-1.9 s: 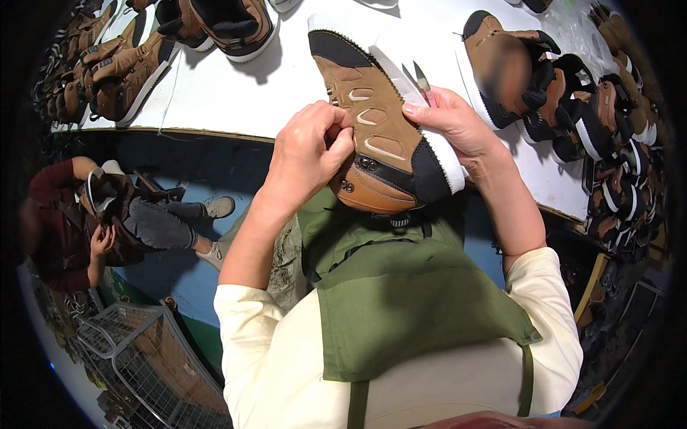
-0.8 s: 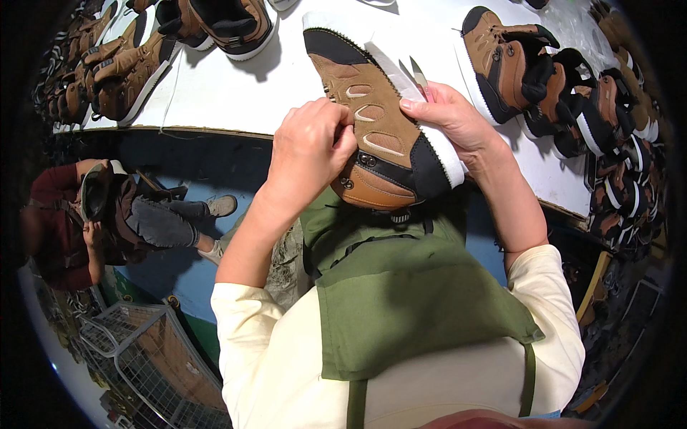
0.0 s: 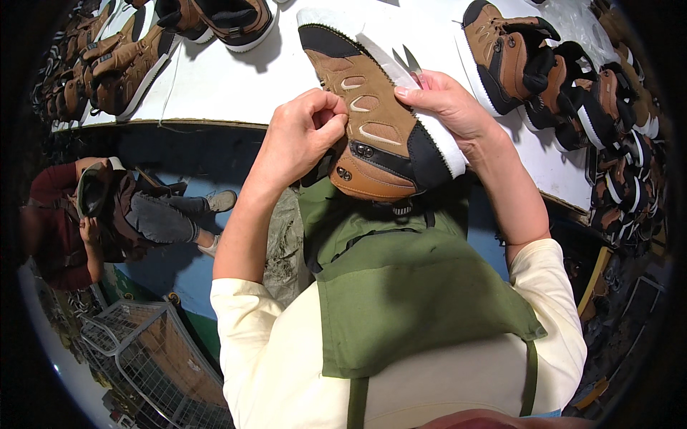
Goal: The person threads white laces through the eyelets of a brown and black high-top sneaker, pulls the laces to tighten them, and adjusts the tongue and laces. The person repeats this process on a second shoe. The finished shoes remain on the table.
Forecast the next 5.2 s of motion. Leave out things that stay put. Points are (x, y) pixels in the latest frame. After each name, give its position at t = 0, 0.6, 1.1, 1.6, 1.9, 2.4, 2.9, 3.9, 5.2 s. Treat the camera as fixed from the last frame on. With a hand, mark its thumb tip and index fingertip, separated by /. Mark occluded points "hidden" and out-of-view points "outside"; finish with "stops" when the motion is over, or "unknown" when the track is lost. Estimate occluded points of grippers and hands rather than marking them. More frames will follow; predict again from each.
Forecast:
small thread snips: (412, 70) (413, 71) (413, 70) (412, 70) (412, 70) (412, 71) (411, 71) (411, 72) (367, 123)
right hand: (394, 91)/(382, 90) (396, 94)/(383, 91) (395, 93)/(383, 92) (394, 92)/(383, 91) (394, 94)/(386, 94) (394, 94)/(383, 93) (392, 94)/(382, 92) (393, 94)/(384, 94) (388, 126)/(385, 119)

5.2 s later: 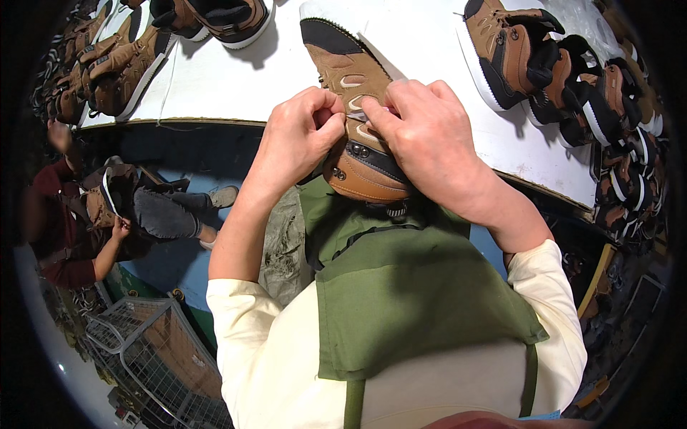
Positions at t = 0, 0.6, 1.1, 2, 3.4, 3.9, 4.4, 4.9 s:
small thread snips: (365, 119) (364, 117) (361, 117) (368, 116) (379, 109) (365, 119) (357, 119) (378, 115)
right hand: (387, 122)/(383, 115) (386, 122)/(385, 118) (380, 125)/(367, 105) (382, 126)/(373, 103) (390, 120)/(389, 95) (379, 129)/(371, 105) (381, 124)/(377, 117) (396, 125)/(388, 102)

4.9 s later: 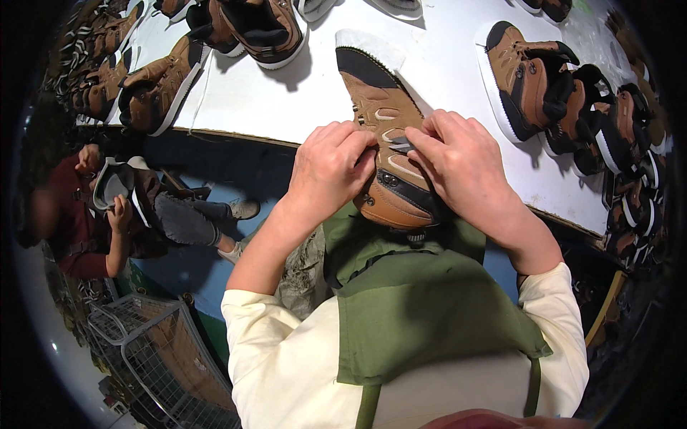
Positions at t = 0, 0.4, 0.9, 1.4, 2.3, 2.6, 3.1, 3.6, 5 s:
brown and black high-top sneaker: (390, 135) (390, 135) (388, 134) (386, 134) (387, 134) (394, 141) (403, 137) (423, 137) (446, 122)
small thread snips: (404, 145) (401, 143) (394, 145) (384, 147) (384, 145) (432, 105) (448, 99) (481, 114) (505, 106)
left hand: (367, 151)/(369, 139) (367, 155)/(371, 150) (363, 149)/(363, 142) (361, 150)/(361, 143) (363, 147)/(361, 142) (307, 162)/(307, 166) (361, 234)/(352, 195) (369, 141)/(393, 138) (384, 126)/(415, 117)
right hand: (420, 155)/(413, 133) (422, 151)/(420, 146) (411, 154)/(410, 146) (406, 151)/(404, 146) (407, 153)/(403, 145) (413, 129)/(429, 95) (424, 116)/(424, 120) (458, 127)/(443, 125) (487, 111)/(468, 106)

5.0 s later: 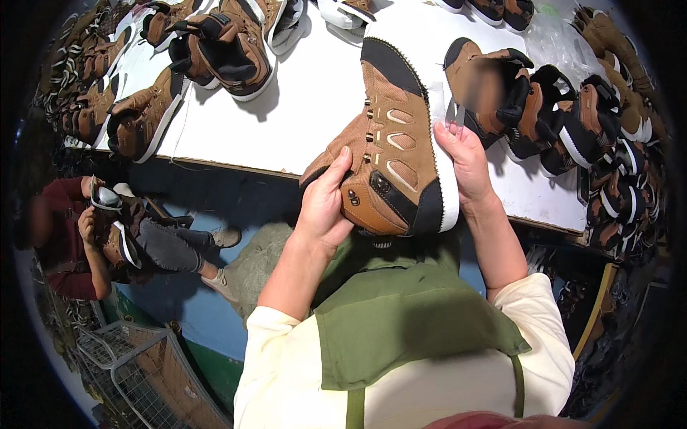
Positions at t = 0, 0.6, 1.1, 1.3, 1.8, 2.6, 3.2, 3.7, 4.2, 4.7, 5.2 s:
brown and black high-top sneaker: (398, 139) (398, 139) (397, 131) (395, 130) (393, 125) (395, 129) (399, 137) (401, 136) (397, 134) (392, 113) (393, 135)
left hand: (340, 148)/(370, 138) (345, 153)/(367, 139) (338, 146)/(363, 133) (335, 145)/(361, 132) (339, 142)/(363, 130) (342, 146)/(366, 132) (347, 151)/(370, 138) (348, 149)/(371, 136) (347, 151)/(367, 138) (445, 291)/(458, 240) (351, 135)/(353, 123)
right hand: (438, 125)/(419, 123) (438, 124)/(419, 121) (438, 115)/(418, 114) (435, 114)/(417, 115) (431, 109)/(416, 115) (434, 113)/(418, 114) (437, 119)/(423, 124) (438, 116)/(424, 118) (437, 113)/(418, 111) (414, 107)/(394, 102) (425, 129)/(403, 125)

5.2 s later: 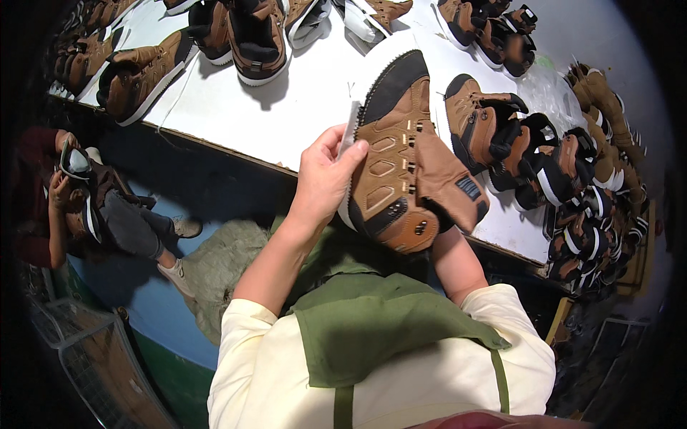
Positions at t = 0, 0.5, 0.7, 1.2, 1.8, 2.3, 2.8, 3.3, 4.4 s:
brown and black high-top sneaker: (395, 150) (396, 151) (395, 151) (390, 152) (374, 153) (363, 149) (316, 133) (283, 129) (258, 119)
left hand: (365, 141)/(365, 130) (347, 124)/(372, 126) (347, 127)/(371, 125) (341, 126)/(361, 128) (318, 131)/(336, 127) (304, 127)/(321, 119) (258, 123)/(275, 108) (219, 119)/(240, 102) (196, 125)/(212, 105)
right hand: (420, 151)/(400, 143) (424, 157)/(403, 150) (425, 159)/(404, 151) (428, 158)/(404, 149) (423, 152)/(396, 144) (413, 147)/(381, 135) (364, 131)/(334, 120) (323, 115)/(292, 111) (296, 109)/(262, 117)

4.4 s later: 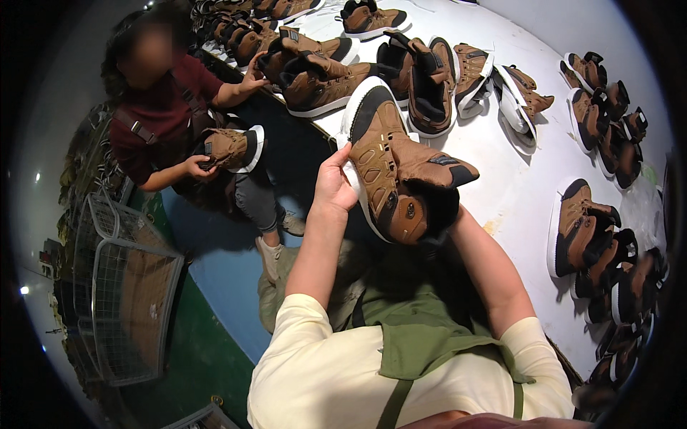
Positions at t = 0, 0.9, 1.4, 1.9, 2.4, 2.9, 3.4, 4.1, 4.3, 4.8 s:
brown and black high-top sneaker: (392, 161) (393, 157) (391, 156) (378, 156) (342, 168) (319, 177) (315, 177) stops
small thread snips: hidden hidden hidden (431, 159) (441, 155) (444, 153) stops
left hand: (346, 143)/(363, 135) (348, 134)/(365, 128) (346, 134)/(362, 131) (338, 132)/(356, 130) (306, 143)/(320, 142) (292, 149)/(302, 149) (287, 154)/(295, 153) (286, 157)/(296, 157) stops
right hand: (421, 165)/(395, 161) (413, 165)/(405, 157) (416, 166)/(415, 161) (419, 158)/(415, 166) (430, 155)/(426, 167) stops

